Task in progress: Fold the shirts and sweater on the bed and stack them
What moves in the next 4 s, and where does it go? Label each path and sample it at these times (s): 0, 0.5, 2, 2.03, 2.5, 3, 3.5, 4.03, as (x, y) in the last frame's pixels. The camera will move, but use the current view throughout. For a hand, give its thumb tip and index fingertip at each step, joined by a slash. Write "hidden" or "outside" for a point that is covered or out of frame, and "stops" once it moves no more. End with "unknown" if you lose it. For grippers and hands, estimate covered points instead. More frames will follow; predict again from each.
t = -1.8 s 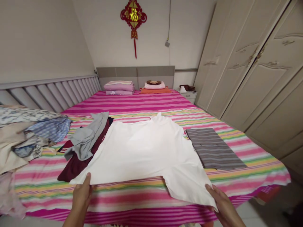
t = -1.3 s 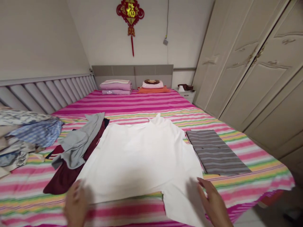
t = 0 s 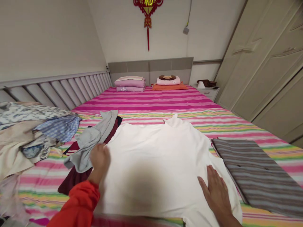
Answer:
white T-shirt: (159, 167) (160, 155) (160, 155) (160, 155) (160, 150) (158, 155) stops
left hand: (107, 149)/(107, 147) (137, 151)/(135, 145) (144, 152)/(146, 146) (145, 151)/(147, 145) (119, 127)/(122, 122) unknown
right hand: (200, 178)/(206, 164) (208, 168)/(205, 161) (181, 152)/(180, 144) stops

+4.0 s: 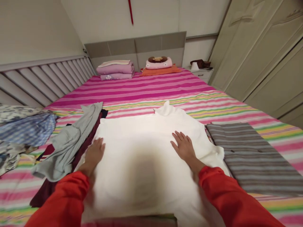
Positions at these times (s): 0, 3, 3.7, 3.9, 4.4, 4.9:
white T-shirt: (147, 158) (142, 152) (143, 143) (147, 144) stops
left hand: (107, 145)/(107, 139) (65, 178)/(66, 184) (88, 152)/(94, 152) (113, 156)/(115, 153) (121, 171)/(130, 156) (86, 173)/(98, 157)
right hand: (173, 141)/(172, 133) (220, 155)/(211, 155) (189, 123)/(183, 124) (176, 146)/(173, 137) (182, 162)/(170, 151) (212, 157)/(200, 149)

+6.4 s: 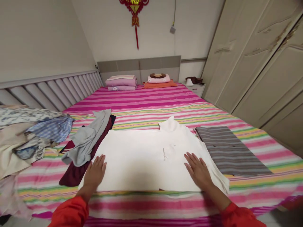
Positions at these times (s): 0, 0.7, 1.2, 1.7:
left hand: (104, 163)/(105, 156) (142, 161)/(144, 153) stops
right hand: (186, 163)/(183, 155) (174, 144)/(171, 139) (173, 129)/(176, 119) unknown

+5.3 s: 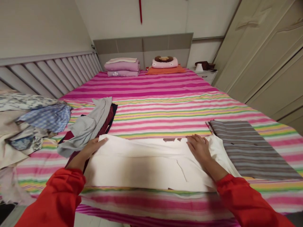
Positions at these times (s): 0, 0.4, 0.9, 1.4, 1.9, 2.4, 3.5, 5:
right hand: (189, 141)/(187, 137) (190, 139)/(188, 139) (184, 138)/(182, 135) (155, 148)/(153, 140) (152, 149)/(152, 141) (187, 142)/(185, 135) (222, 179)/(217, 170) (219, 167)/(226, 159)

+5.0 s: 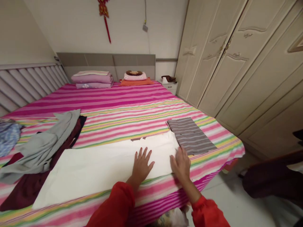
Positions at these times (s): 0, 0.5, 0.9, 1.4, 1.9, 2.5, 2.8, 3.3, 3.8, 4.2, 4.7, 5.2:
white T-shirt: (121, 165) (124, 166) (115, 167) (101, 169) (102, 168) (102, 169) (103, 168) (100, 170) (95, 168) (98, 166) (99, 168) (99, 168)
left hand: (152, 160)/(151, 150) (155, 162)/(152, 152) (146, 149)/(149, 146) (128, 152)/(135, 157) (125, 155)/(124, 153) (121, 158)/(120, 156) (121, 158)/(120, 156) (117, 156)/(114, 153) (145, 140)/(141, 139) (147, 138)/(142, 140) (146, 140)/(148, 137) (136, 137)/(135, 132)
right hand: (173, 154)/(178, 147) (176, 159)/(177, 157) (156, 154)/(156, 145) (134, 175)/(133, 164) (142, 173)/(141, 160) (134, 148)/(136, 140) (133, 146)/(138, 139) (135, 161)/(139, 150) (139, 168)/(141, 154) stops

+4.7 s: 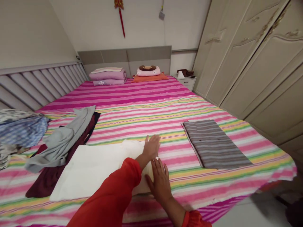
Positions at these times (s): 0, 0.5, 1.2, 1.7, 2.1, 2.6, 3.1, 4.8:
white T-shirt: (107, 169) (107, 169) (107, 169) (107, 169) (107, 169) (107, 169) (110, 174) (153, 172)
left hand: (157, 143)/(160, 139) (146, 138)/(146, 132) (134, 149)/(134, 141) (144, 165)/(145, 155) (150, 173)/(151, 163) (162, 209)/(166, 191) (139, 182)/(138, 167) (135, 147)/(130, 146)
right hand: (148, 174)/(151, 159) (148, 174)/(151, 159) (149, 173)/(151, 159) (148, 165)/(146, 155) (148, 147)/(146, 141) (150, 146)/(152, 138) (150, 162)/(154, 160) (155, 148)/(146, 148)

